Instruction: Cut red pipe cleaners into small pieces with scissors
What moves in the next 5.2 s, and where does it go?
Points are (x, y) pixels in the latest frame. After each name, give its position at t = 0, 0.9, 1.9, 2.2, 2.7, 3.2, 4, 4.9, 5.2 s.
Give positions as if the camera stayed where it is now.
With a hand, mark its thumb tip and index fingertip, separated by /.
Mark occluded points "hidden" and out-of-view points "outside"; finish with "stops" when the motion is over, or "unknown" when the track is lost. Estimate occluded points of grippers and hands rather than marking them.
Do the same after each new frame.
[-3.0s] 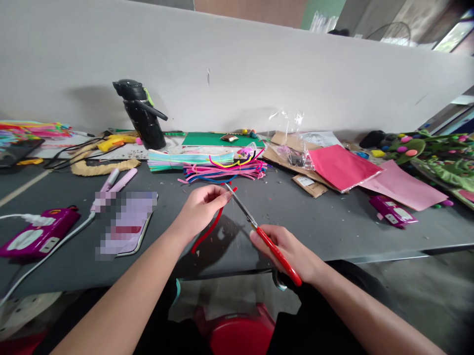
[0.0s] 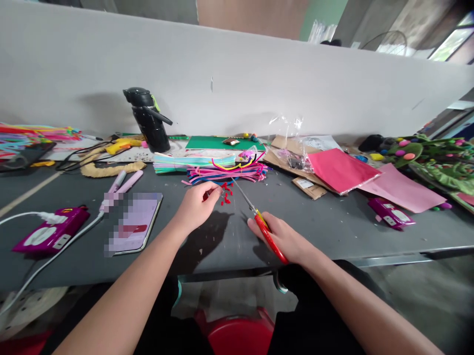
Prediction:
red pipe cleaner: (207, 195) (212, 192) (218, 196) (218, 196) (224, 195) (214, 195) (215, 197) stops
left hand: (223, 190)/(223, 196) (225, 188)/(227, 192) (233, 195)/(233, 201) (234, 194)/(234, 201) (228, 197)/(226, 207) (225, 192)/(223, 202) (229, 194)/(228, 203) stops

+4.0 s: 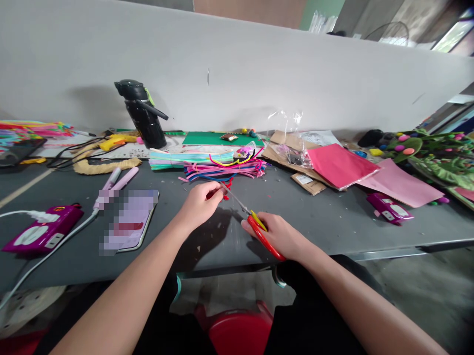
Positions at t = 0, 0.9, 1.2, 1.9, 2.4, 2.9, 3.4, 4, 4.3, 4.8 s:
red pipe cleaner: (213, 193) (215, 194) (215, 194) (213, 190) (213, 190) (214, 193) (215, 194) (215, 194) (214, 197) (208, 226)
left hand: (227, 191)/(225, 200) (228, 191)/(228, 200) (229, 191)/(227, 200) (223, 190)/(222, 198) (224, 188)/(225, 195) (227, 191)/(227, 201) (228, 193)/(229, 200) (227, 194)/(228, 201) (221, 197)/(219, 208) (209, 227)/(204, 232)

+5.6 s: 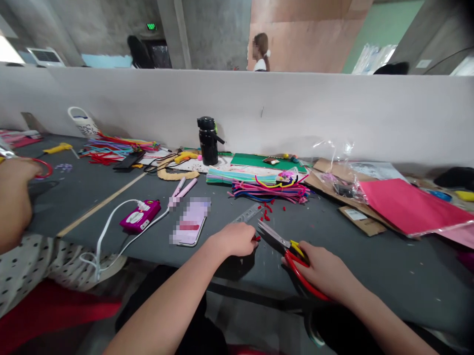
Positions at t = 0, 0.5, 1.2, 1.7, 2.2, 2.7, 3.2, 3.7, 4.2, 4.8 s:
red and yellow scissors: (291, 252) (289, 253) (288, 252) (288, 252) (298, 240) (295, 244) stops
red pipe cleaner: (256, 239) (257, 238) (256, 237) (256, 237) (263, 207) (264, 205) (267, 206) stops
left hand: (258, 244)/(250, 246) (258, 243)/(250, 245) (258, 243)/(250, 245) (259, 243)/(250, 246) (264, 210)/(260, 219) (270, 206)/(269, 215) (273, 211)/(272, 217) (271, 210)/(265, 219) stops
right hand: (286, 257)/(300, 261) (286, 258)/(299, 260) (286, 258)/(299, 260) (286, 259)/(299, 259) (290, 242)/(298, 255) (287, 250)/(298, 259) (288, 252)/(300, 262) stops

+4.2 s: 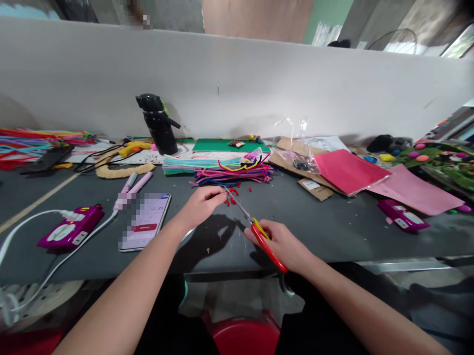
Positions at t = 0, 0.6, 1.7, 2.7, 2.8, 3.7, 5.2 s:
red and yellow scissors: (255, 227) (255, 225) (255, 225) (259, 218) stops
red pipe cleaner: (225, 192) (225, 193) (226, 193) (235, 193) (234, 194) (227, 187) (232, 188)
left hand: (229, 195)/(227, 205) (230, 195)/(228, 205) (231, 196)/(231, 205) (240, 196)/(237, 204) (239, 196)/(236, 204) (230, 189)/(229, 194) (236, 190)/(234, 195)
right hand: (248, 236)/(261, 242) (250, 236)/(260, 242) (249, 235)/(263, 242) (248, 223)/(268, 237) (248, 222)/(267, 237) (254, 229)/(266, 236) (253, 230)/(265, 237)

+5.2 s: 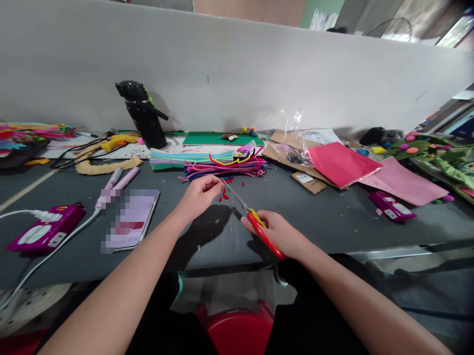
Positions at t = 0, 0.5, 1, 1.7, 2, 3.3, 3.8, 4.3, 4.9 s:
left hand: (226, 184)/(224, 190) (229, 187)/(227, 191) (232, 187)/(230, 191) (233, 188)/(231, 193) (234, 188)/(230, 193) (224, 184)/(223, 192) (229, 186)/(230, 193) (232, 188)/(232, 196) (233, 189)/(232, 196)
right hand: (244, 226)/(256, 232) (244, 226)/(257, 232) (246, 223)/(259, 231) (242, 215)/(261, 226) (241, 214)/(261, 224) (245, 223)/(258, 232) (245, 222)/(257, 231) (245, 222)/(260, 231) (242, 216)/(260, 229)

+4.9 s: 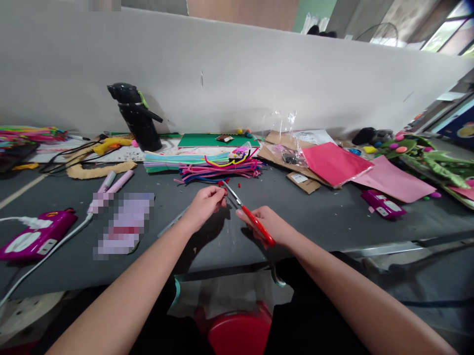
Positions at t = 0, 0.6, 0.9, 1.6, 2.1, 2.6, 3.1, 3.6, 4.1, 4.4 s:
left hand: (229, 190)/(229, 198) (222, 186)/(221, 190) (223, 183)/(222, 185) (222, 185)/(222, 181) (227, 186)/(227, 189) (229, 187)/(228, 192) (230, 187)/(229, 192) (230, 187)/(228, 193) (217, 193)/(217, 193) (222, 189)/(219, 194)
right hand: (238, 218)/(256, 230) (245, 217)/(258, 228) (243, 221)/(254, 230) (242, 220)/(252, 230) (240, 224)/(252, 231) (240, 224)/(252, 231) (239, 221)/(253, 232) (238, 218)/(255, 229) (245, 210)/(257, 226) (247, 214)/(257, 228)

